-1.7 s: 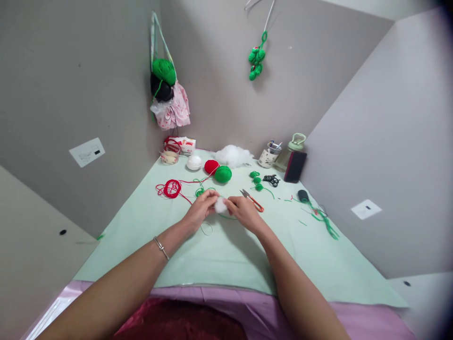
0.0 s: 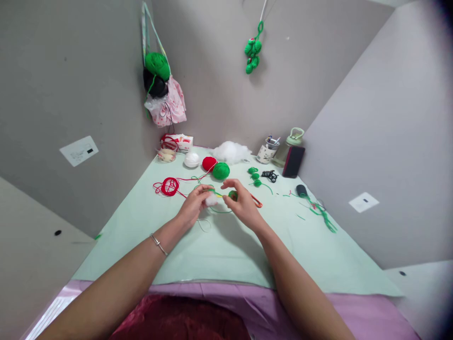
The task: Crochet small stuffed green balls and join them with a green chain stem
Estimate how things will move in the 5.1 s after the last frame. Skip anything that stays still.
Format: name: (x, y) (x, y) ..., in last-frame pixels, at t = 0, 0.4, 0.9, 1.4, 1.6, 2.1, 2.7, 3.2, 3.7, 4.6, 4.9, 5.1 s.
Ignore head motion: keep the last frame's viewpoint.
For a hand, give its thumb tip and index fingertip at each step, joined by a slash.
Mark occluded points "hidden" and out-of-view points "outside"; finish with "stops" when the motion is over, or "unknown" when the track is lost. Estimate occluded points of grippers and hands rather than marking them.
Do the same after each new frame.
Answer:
small green crochet ball with yarn tail: (212, 191) (215, 193) (212, 195) (215, 197) (215, 199) (214, 196) (218, 202) (215, 203) (215, 201) (215, 193) (213, 194) (212, 195)
right hand: (223, 197)/(223, 189) (220, 197)/(222, 204) (216, 201)/(218, 209) (220, 196)/(225, 203) (220, 196)/(222, 203) (220, 193)/(223, 201) (220, 195)/(226, 204) (218, 199)/(219, 208) (216, 194)/(224, 203) (217, 197)/(224, 204) (214, 202)/(215, 208) (213, 199)/(217, 205)

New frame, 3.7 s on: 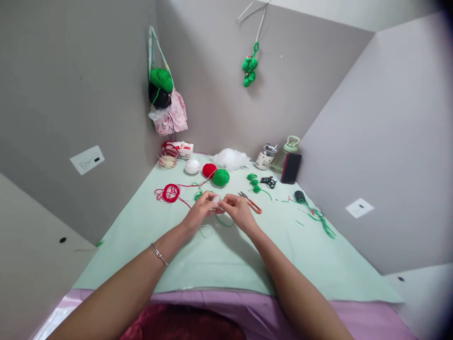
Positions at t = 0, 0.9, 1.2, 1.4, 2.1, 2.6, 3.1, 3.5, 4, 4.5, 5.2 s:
right hand: (216, 200)/(224, 209) (217, 203)/(224, 210) (215, 208)/(215, 214) (214, 205)/(218, 211) (214, 204)/(224, 212) (213, 210)/(214, 216) (218, 200)/(224, 211) (214, 208)/(218, 216) (219, 199)/(224, 208) (215, 208)/(220, 214) (217, 205)/(218, 213)

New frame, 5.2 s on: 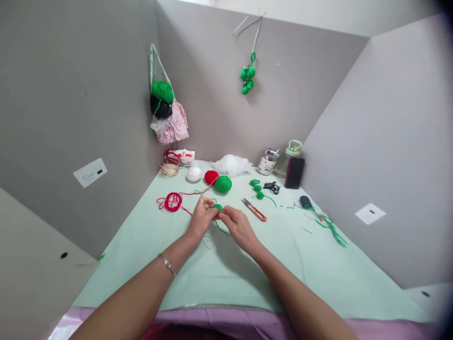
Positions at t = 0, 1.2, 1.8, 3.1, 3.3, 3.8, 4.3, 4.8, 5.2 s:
small green crochet ball with yarn tail: (218, 208) (220, 215) (220, 215) (220, 216) (226, 209) (228, 211) (238, 204) (219, 215) (223, 198)
tuft of white stuffing: hidden hidden (224, 162) (204, 167) (206, 185) (207, 203) (209, 205) (205, 201) (213, 204)
left hand: (221, 208)/(212, 204) (220, 171)/(220, 173) (225, 165)/(223, 162) (211, 164)/(211, 161) (215, 177)/(212, 183) (220, 202)/(220, 200) (224, 205)/(221, 203) (212, 193)/(213, 201) (217, 204)/(215, 197)
right hand: (220, 213)/(221, 222) (247, 183)/(244, 185) (228, 166)/(224, 157) (219, 214)/(217, 207) (225, 214)/(221, 207) (224, 214)/(220, 208) (227, 205)/(228, 205) (223, 209)/(223, 209) (229, 201)/(229, 200)

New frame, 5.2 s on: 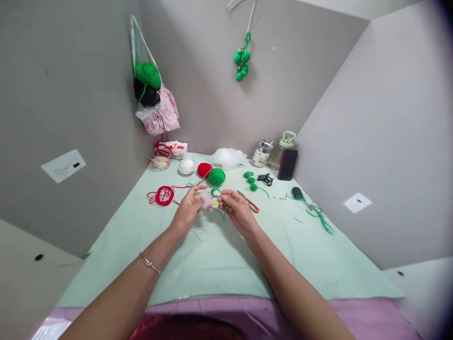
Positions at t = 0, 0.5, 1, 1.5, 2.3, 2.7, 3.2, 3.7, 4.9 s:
small green crochet ball with yarn tail: (216, 193) (215, 205) (213, 203) (224, 199) (212, 195) (214, 198) (211, 199) (214, 200) (209, 200)
tuft of white stuffing: (205, 198) (207, 201) (205, 199) (211, 196) (207, 198) (210, 203) (205, 204) (210, 207) (206, 212)
left hand: (209, 198)/(208, 192) (209, 201)/(204, 195) (211, 200)/(205, 197) (212, 199)/(206, 195) (212, 198)/(212, 192) (215, 205)/(215, 195) (214, 203)/(214, 196) (212, 198)/(208, 199) (210, 204)/(212, 197)
right hand: (221, 196)/(221, 194) (209, 205)/(212, 208) (210, 208)/(214, 203) (217, 199)/(217, 197) (217, 197)/(217, 203) (215, 204)/(219, 207) (213, 203)/(215, 201) (213, 202)/(211, 199) (211, 207)/(214, 211)

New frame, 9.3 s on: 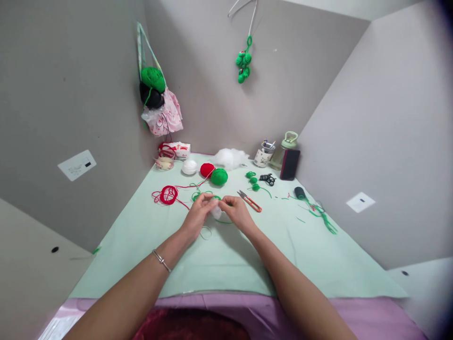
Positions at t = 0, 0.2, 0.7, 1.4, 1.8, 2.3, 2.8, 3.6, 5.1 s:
left hand: (219, 199)/(214, 198) (219, 200)/(212, 198) (212, 194)/(212, 194) (215, 203)/(211, 198) (215, 201)/(212, 197) (214, 200)/(210, 197) (211, 194)/(214, 195) (213, 200)/(210, 196) (215, 198)/(208, 199)
right hand: (218, 202)/(225, 211) (216, 204)/(220, 212) (214, 206)/(220, 214) (216, 208)/(219, 216) (216, 202)/(220, 213) (213, 209)/(216, 217) (217, 205)/(222, 211) (213, 199)/(218, 212) (212, 209)/(214, 217)

